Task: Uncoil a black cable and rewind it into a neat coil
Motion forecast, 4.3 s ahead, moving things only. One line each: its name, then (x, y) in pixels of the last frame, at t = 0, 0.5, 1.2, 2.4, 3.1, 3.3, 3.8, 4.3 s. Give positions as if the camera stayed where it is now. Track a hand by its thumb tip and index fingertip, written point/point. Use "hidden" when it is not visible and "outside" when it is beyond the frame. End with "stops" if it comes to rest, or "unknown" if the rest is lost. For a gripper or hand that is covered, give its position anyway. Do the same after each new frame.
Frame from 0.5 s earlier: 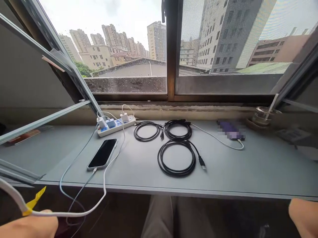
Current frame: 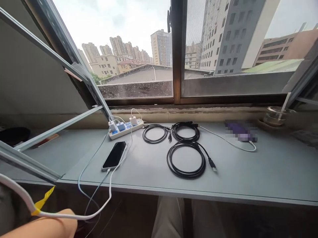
black cable: (186, 159) (186, 159) (185, 155) (180, 156) (181, 161) (181, 160) (184, 124) (176, 115)

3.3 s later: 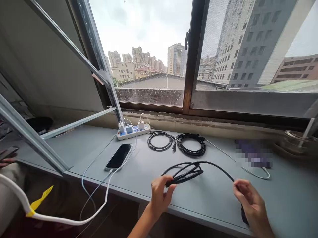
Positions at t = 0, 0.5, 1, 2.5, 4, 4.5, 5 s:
black cable: (185, 173) (193, 136) (185, 126) (191, 128) (207, 124) (213, 140) (217, 139)
left hand: (175, 184)/(174, 183) (178, 120)/(175, 137) (202, 103)/(196, 104) (202, 101)/(208, 91) (142, 88)/(153, 102) (198, 119)/(182, 131) (207, 123)/(197, 133)
right hand: (233, 188)/(234, 187) (233, 128)/(223, 117) (198, 141)/(194, 136) (210, 117)/(206, 105) unknown

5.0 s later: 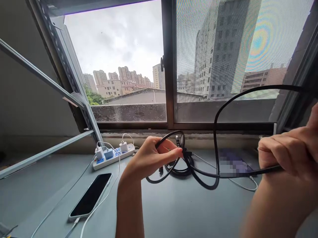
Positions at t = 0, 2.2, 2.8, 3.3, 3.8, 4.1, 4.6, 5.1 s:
black cable: (204, 159) (189, 130) (190, 143) (184, 154) (189, 146) (183, 145) (194, 159) (193, 146)
left hand: (185, 150)/(177, 161) (124, 115)/(119, 121) (160, 118)/(173, 125) (179, 131)/(189, 141) (157, 120)/(162, 134) (167, 118)/(169, 138) (184, 139)/(166, 119) (171, 124)/(161, 147)

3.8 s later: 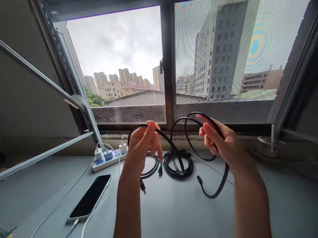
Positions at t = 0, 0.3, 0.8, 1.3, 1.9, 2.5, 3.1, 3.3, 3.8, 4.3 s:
black cable: (186, 147) (181, 146) (191, 160) (190, 147) (210, 141) (203, 145) (180, 123) (178, 129) (178, 136) (179, 138)
left hand: (155, 122)/(161, 135) (165, 120)/(167, 139) (182, 140)/(165, 120) (169, 126)/(160, 148) (189, 137)/(190, 156) (202, 154)/(194, 197) (168, 124)/(168, 124) (165, 123)/(166, 122) (177, 131)/(169, 136) (166, 123)/(160, 140)
right hand: (200, 128)/(196, 119) (177, 154)/(178, 130) (203, 136)/(200, 125) (203, 128)/(205, 114) (230, 130)/(234, 113) (217, 154)/(228, 158) (198, 118)/(191, 116) (188, 123)/(194, 113) (184, 127)/(183, 118) (185, 127)/(183, 124)

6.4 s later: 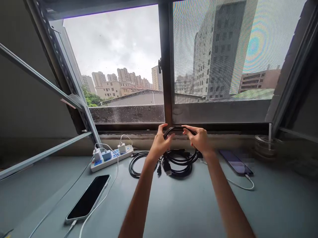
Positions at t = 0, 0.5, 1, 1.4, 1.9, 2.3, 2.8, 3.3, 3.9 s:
black cable: (180, 145) (179, 158) (178, 161) (180, 161) (181, 161) (180, 159) (179, 161) (179, 161) (178, 164)
left hand: (173, 134)/(170, 127) (171, 153)/(171, 149) (169, 151)/(168, 147) (174, 155)/(173, 147) (169, 157)/(174, 147) (171, 155)/(174, 146) (169, 158)/(173, 147) (172, 153)/(172, 145) (153, 162)/(156, 160)
right hand: (183, 130)/(181, 127) (182, 150)/(182, 148) (181, 151)/(182, 151) (185, 152)/(187, 153) (185, 151)/(188, 154) (183, 147)/(183, 149) (182, 151)/(183, 151) (182, 151)/(183, 148) (197, 146)/(199, 149)

